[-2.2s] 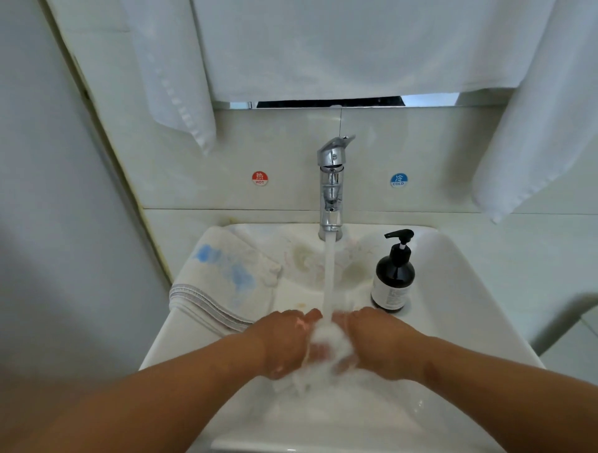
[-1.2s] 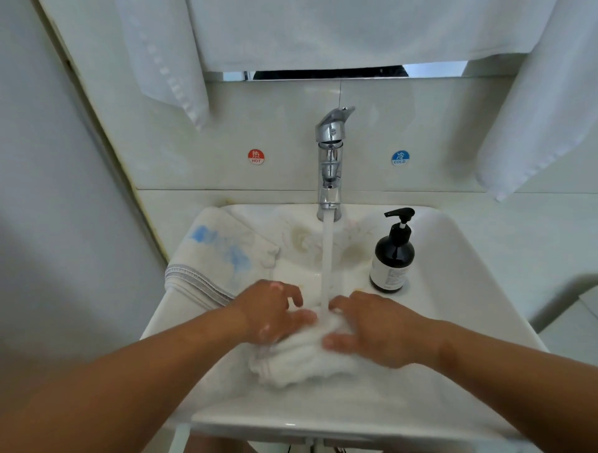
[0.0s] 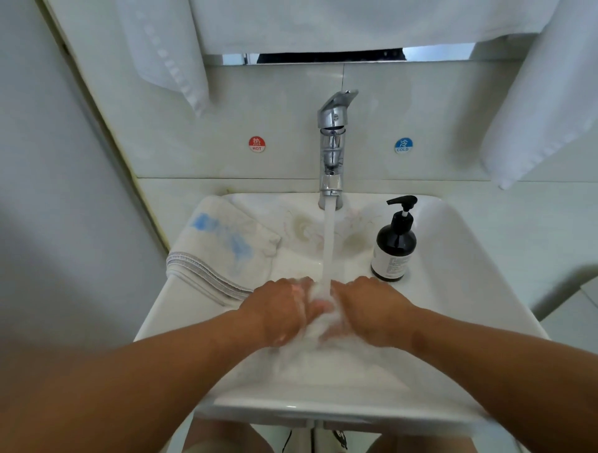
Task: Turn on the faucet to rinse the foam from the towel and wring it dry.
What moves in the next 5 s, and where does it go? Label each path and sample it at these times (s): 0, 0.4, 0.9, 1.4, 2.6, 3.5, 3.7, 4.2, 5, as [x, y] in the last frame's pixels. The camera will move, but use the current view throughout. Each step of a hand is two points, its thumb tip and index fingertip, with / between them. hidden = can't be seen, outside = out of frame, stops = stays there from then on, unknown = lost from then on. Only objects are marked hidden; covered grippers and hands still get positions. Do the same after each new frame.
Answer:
plain white wet towel: [322, 332] [324, 340] [313, 342] [322, 340] [303, 324] [337, 296] [337, 299] [331, 354] [327, 337]
left hand: [332, 311]/[315, 298] [334, 326]/[324, 303] [327, 317]/[307, 326] [335, 328]/[309, 299] [332, 304]/[323, 273] [285, 283]/[273, 269] [275, 279]/[261, 276] [306, 365]/[308, 316] [317, 320]/[303, 315]
right hand: [323, 334]/[333, 300] [330, 367]/[323, 300] [316, 340]/[328, 318] [323, 351]/[333, 311] [329, 299]/[324, 250] [381, 244]/[387, 254] [390, 249]/[406, 275] [361, 365]/[343, 313] [328, 326]/[347, 323]

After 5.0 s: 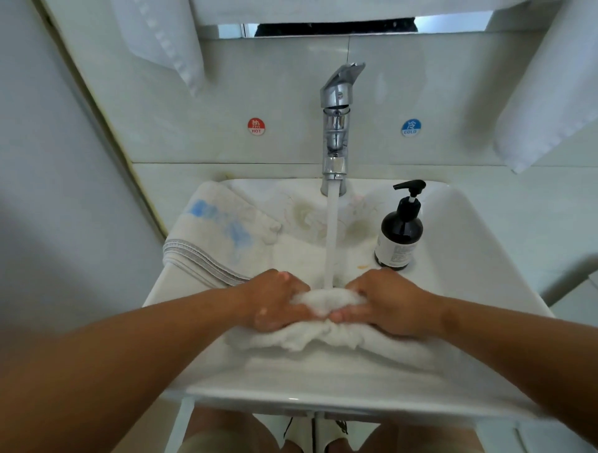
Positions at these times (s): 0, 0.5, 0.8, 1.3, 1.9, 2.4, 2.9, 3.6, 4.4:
plain white wet towel: [329, 327] [326, 326] [330, 318] [327, 323] [322, 322] [322, 321] [334, 324] [307, 328] [301, 331]
left hand: [319, 309]/[305, 304] [325, 325]/[303, 294] [328, 314]/[312, 297] [328, 327]/[322, 301] [316, 321]/[309, 294] [320, 320]/[304, 312] [337, 336]/[326, 292] [313, 307]/[315, 282] [308, 320]/[302, 283]
right hand: [330, 316]/[350, 312] [332, 329]/[327, 284] [325, 323]/[333, 303] [323, 344]/[331, 296] [324, 330]/[329, 282] [330, 331]/[334, 305] [338, 345]/[333, 292] [322, 344]/[316, 288] [312, 344]/[306, 281]

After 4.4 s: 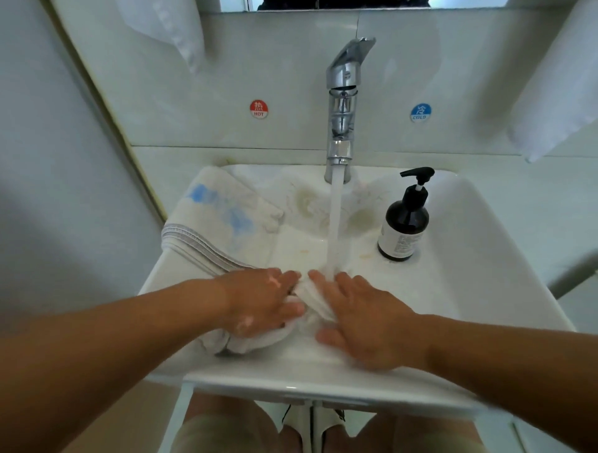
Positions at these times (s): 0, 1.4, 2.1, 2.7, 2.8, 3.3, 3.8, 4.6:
plain white wet towel: [301, 319] [327, 319] [329, 320] [324, 308] [329, 316] [324, 312] [326, 306] [317, 302]
left hand: [308, 309]/[303, 272] [320, 317]/[307, 294] [323, 316]/[310, 298] [313, 298]/[308, 286] [317, 314]/[307, 310] [319, 316]/[304, 286] [323, 299]/[302, 292] [318, 288]/[304, 271]
right hand: [312, 332]/[307, 270] [346, 306]/[381, 311] [330, 319]/[354, 315] [322, 310]/[334, 289] [318, 319]/[337, 309] [321, 330]/[317, 282] [322, 319]/[333, 295] [323, 306]/[328, 265]

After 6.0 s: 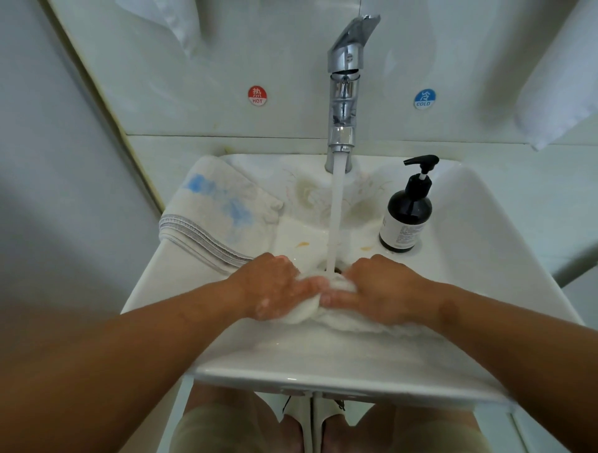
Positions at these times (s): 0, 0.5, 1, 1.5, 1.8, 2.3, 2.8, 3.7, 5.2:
plain white wet towel: [325, 306] [326, 299] [320, 300] [338, 305] [328, 298] [318, 300] [327, 305] [307, 307] [298, 304]
left hand: [321, 284]/[308, 286] [322, 285]/[299, 278] [313, 307]/[311, 255] [329, 290]/[332, 271] [335, 315]/[329, 265] [301, 290]/[272, 279] [318, 286]/[302, 274] [329, 288]/[289, 297] [314, 297]/[293, 290]
right hand: [318, 298]/[345, 298] [334, 301]/[337, 281] [327, 301]/[321, 262] [329, 291]/[353, 295] [324, 308]/[323, 271] [316, 303]/[322, 265] [322, 305]/[342, 288] [323, 320]/[319, 272] [322, 277]/[334, 279]

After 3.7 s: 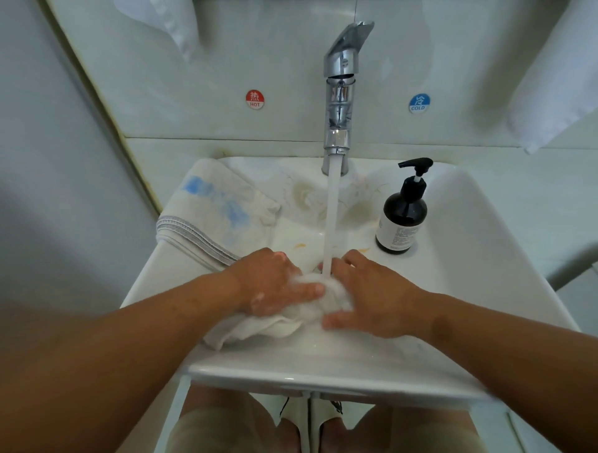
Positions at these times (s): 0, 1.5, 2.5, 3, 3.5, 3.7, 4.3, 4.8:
plain white wet towel: [304, 308] [295, 305] [315, 305] [334, 306] [331, 302] [334, 320] [321, 310] [319, 316]
left hand: [325, 289]/[286, 298] [310, 298]/[289, 291] [320, 323]/[309, 276] [332, 317]/[316, 282] [312, 307]/[329, 290] [335, 314]/[298, 312] [317, 298]/[308, 301] [313, 329]/[307, 294]
right hand: [319, 321]/[316, 274] [318, 278]/[330, 280] [319, 324]/[318, 269] [348, 305]/[382, 301] [327, 314]/[334, 283] [330, 318]/[363, 314] [316, 321]/[339, 304] [318, 347]/[313, 286]

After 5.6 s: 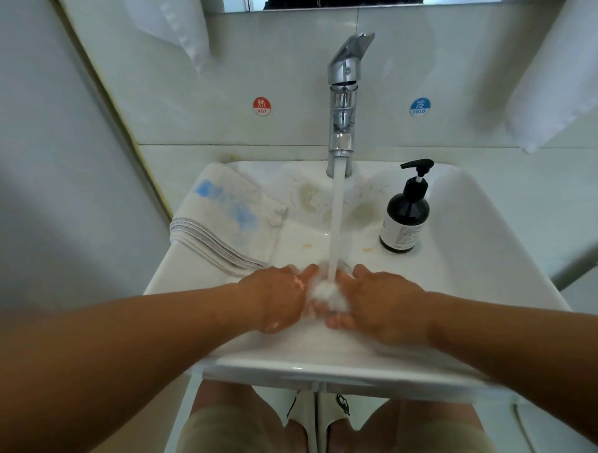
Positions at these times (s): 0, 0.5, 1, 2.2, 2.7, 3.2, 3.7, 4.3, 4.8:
plain white wet towel: [329, 301] [321, 300] [333, 302] [369, 289] [356, 270] [355, 280] [325, 137] [371, 155] [348, 304]
left hand: [312, 300]/[317, 269] [309, 278]/[298, 272] [325, 300]/[307, 292] [321, 257]/[328, 233] [329, 239]/[324, 251] [336, 229]/[325, 186] [357, 66]/[330, 42] [350, 103]/[340, 83] [340, 294]/[337, 253]
right hand: [324, 318]/[331, 271] [329, 309]/[340, 273] [328, 313]/[347, 303] [330, 266]/[324, 256] [357, 283]/[363, 241] [334, 210]/[327, 194] [432, 0]/outside [457, 56]/[460, 47] [363, 287]/[365, 243]

